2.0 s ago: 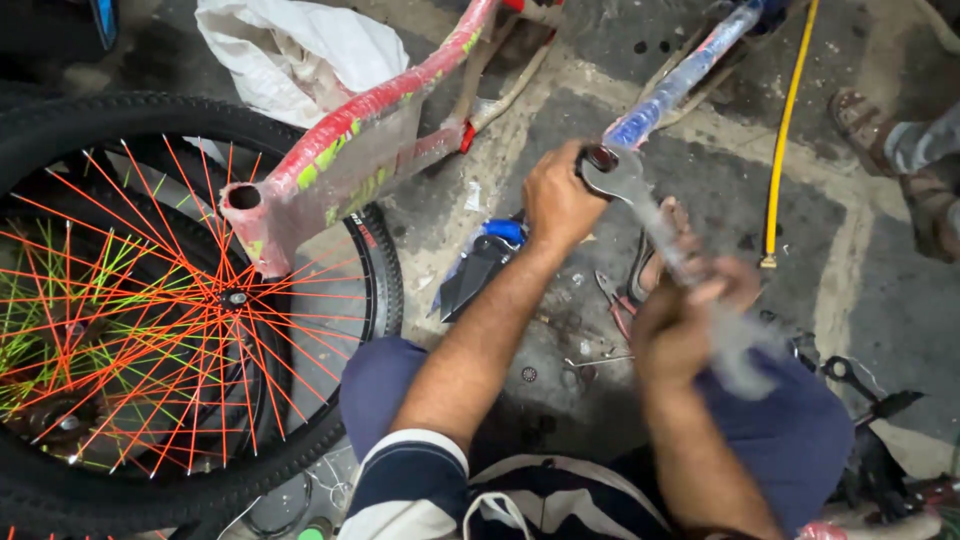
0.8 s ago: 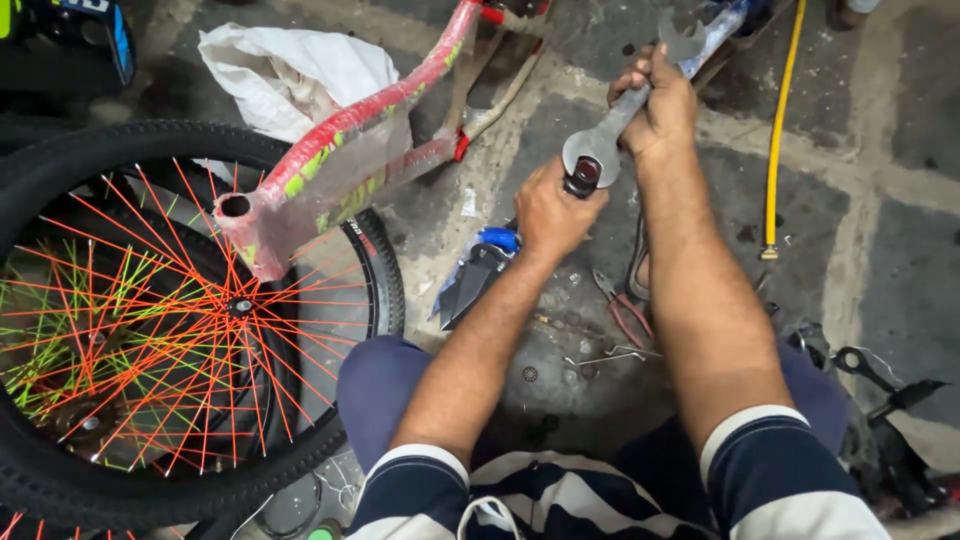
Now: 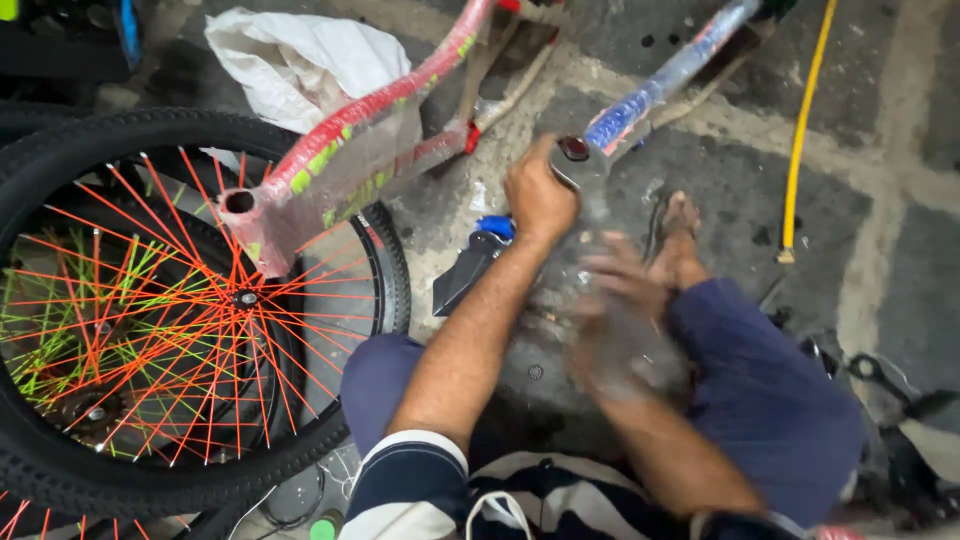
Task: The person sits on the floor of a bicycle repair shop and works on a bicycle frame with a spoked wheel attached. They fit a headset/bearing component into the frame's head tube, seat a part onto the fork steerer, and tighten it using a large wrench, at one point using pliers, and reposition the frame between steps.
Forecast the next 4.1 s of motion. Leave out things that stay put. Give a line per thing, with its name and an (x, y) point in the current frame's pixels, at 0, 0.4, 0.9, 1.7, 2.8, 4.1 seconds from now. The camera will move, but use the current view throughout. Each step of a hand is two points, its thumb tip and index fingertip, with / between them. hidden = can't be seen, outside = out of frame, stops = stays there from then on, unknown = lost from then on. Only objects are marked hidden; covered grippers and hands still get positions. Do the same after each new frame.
large silver open-ended wrench: (603, 255) (616, 131) (664, 252) (830, 255) (654, 196) (642, 179)
blue bicycle frame with fork: (660, 87) (721, 71) (667, 88) (697, 90) (654, 103) (659, 97)
left hand: (581, 160)/(564, 150) (628, 203)/(604, 196) (589, 162)/(572, 149) (590, 166)/(560, 152) (548, 257)/(523, 214) (556, 262)/(524, 221)
right hand: (595, 268)/(604, 253) (560, 40)/(566, 40) (694, 275)/(704, 269) (783, 234)/(775, 215) (635, 204)/(656, 182) (633, 176)/(653, 168)

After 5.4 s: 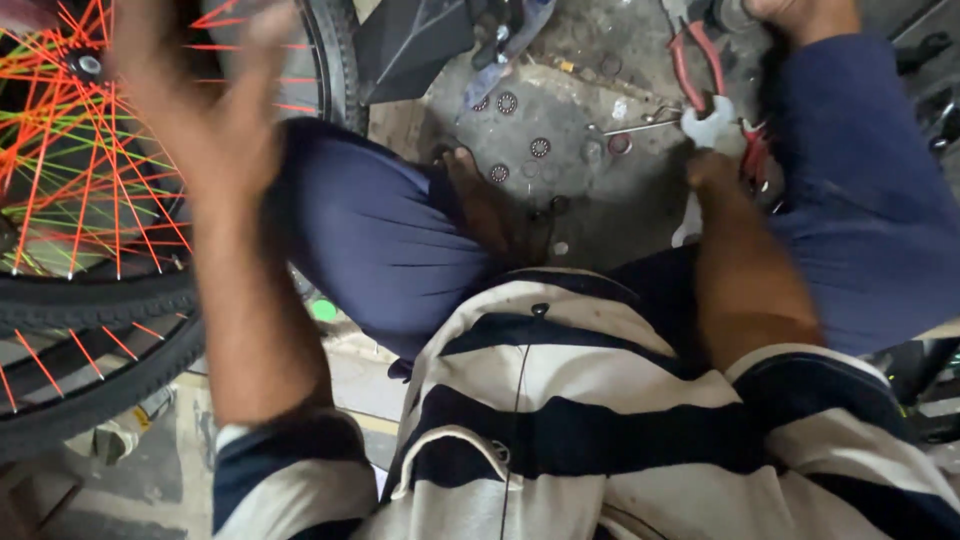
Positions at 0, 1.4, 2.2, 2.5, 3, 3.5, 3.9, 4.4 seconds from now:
blue bicycle frame with fork: (502, 52) hidden outside outside outside stops
right hand: (672, 159)/(691, 161) (606, 125)/(619, 102) outside outside (735, 48)/(767, 14) (808, 180)/(857, 123) (815, 232)/(885, 183) (892, 273)/(921, 274)

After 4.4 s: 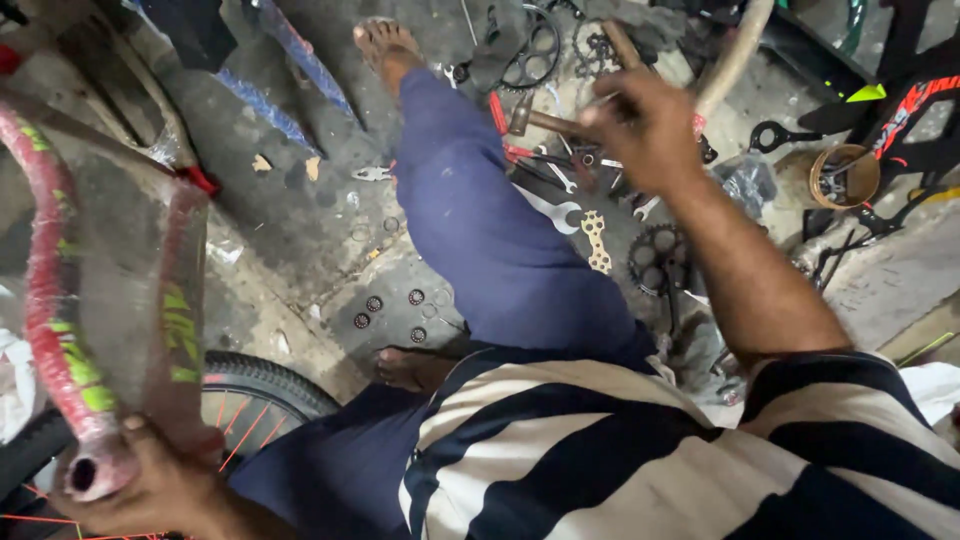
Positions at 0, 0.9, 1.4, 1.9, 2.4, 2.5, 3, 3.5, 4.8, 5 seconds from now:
red bicycle frame in plastic wrap: (105, 270) (82, 266) (16, 347) stops
red fork with black mudguard: (742, 52) outside outside (254, 319) (301, 296) (300, 289) (298, 287) (299, 286) (340, 251) (341, 250)
black crown race ring: hidden hidden hidden hidden hidden hidden hidden hidden (211, 102) (221, 126)
left hand: (137, 423)/(79, 455) (99, 413)/(7, 489) (53, 229)/(94, 128) (199, 376)/(234, 316) (253, 339)/(270, 298) (256, 331)/(274, 293) (267, 326)/(298, 304) (265, 328)/(293, 301) (318, 269)/(335, 256) (319, 268)/(335, 258)
right hand: (590, 117)/(603, 94) (713, 87)/(740, 68) (597, 102)/(603, 36) (417, 255)/(372, 213) (459, 264)/(449, 252) (447, 280)/(446, 271) (413, 310)/(405, 306) (422, 314)/(413, 311) (257, 124)/(206, 69) (265, 150)/(213, 87)

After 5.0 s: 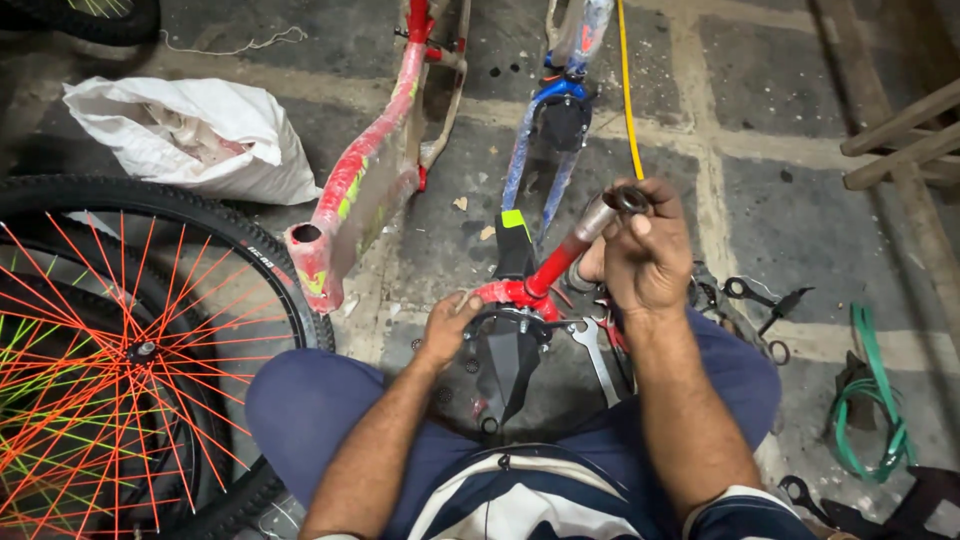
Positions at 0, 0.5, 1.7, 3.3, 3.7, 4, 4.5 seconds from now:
red fork with black mudguard: (518, 300) (516, 300) (515, 298) hidden (635, 310) (626, 260) (558, 299)
black crown race ring: (630, 198) (616, 201) (534, 286) hidden hidden hidden hidden
black headset bearing cup: (499, 414) (499, 414) (499, 414) (499, 414) (489, 406) (511, 346) (443, 241)
left hand: (481, 297)/(487, 302) (480, 299)/(487, 301) (477, 300)/(486, 299) (481, 368)/(482, 365) (493, 437)/(491, 440) (509, 364)/(512, 358) (443, 258)/(434, 222)
right hand: (640, 223)/(646, 184) (624, 224)/(632, 187) (553, 289)/(552, 267) unknown

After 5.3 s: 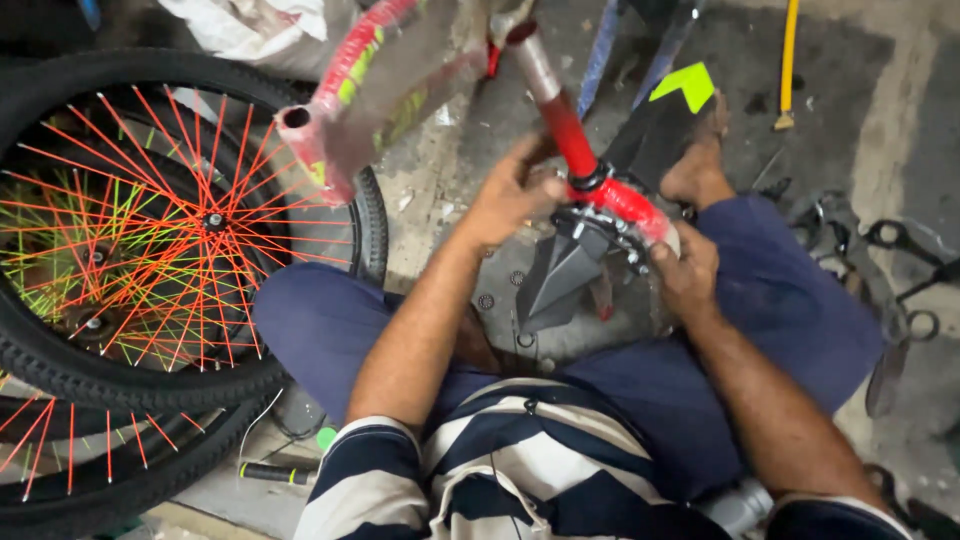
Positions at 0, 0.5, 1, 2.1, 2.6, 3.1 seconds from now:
red bicycle frame in plastic wrap: (382, 83) (374, 69) (366, 55) outside outside outside
red fork with black mudguard: (607, 207) (698, 270) (600, 201) (457, 180) (410, 121) (355, 117)
black headset bearing cup: (586, 175) hidden hidden (441, 145) (399, 67) (333, 73)
left hand: (556, 186)/(560, 142) (512, 247)/(494, 241) (359, 140)/(293, 101) outside outside outside
right hand: (658, 244)/(654, 233) (730, 263)/(737, 247) (642, 235)/(639, 232) (499, 204)/(483, 215) (438, 168)/(438, 172) (380, 165)/(379, 175)

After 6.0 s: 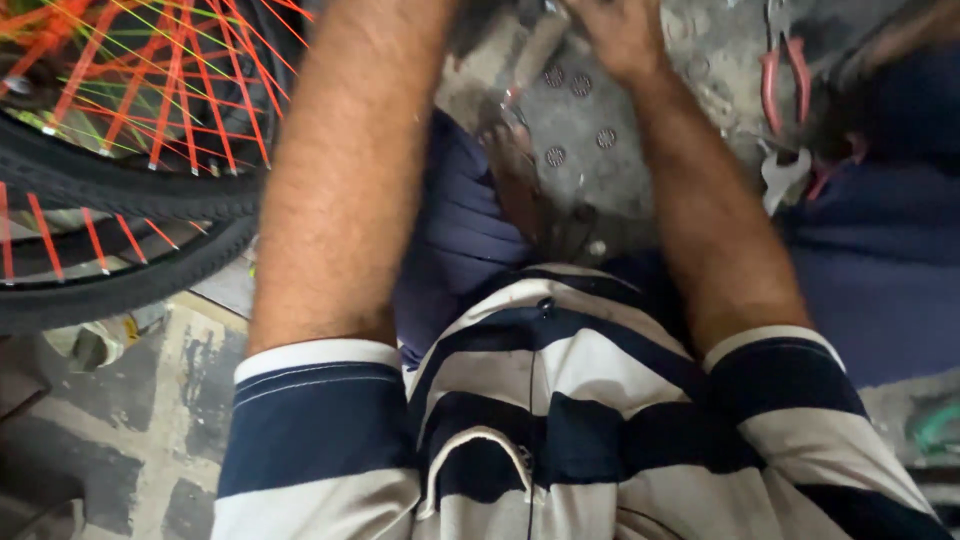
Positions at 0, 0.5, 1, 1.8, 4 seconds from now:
black headset bearing cup: (588, 213) (588, 213) (598, 198) outside hidden

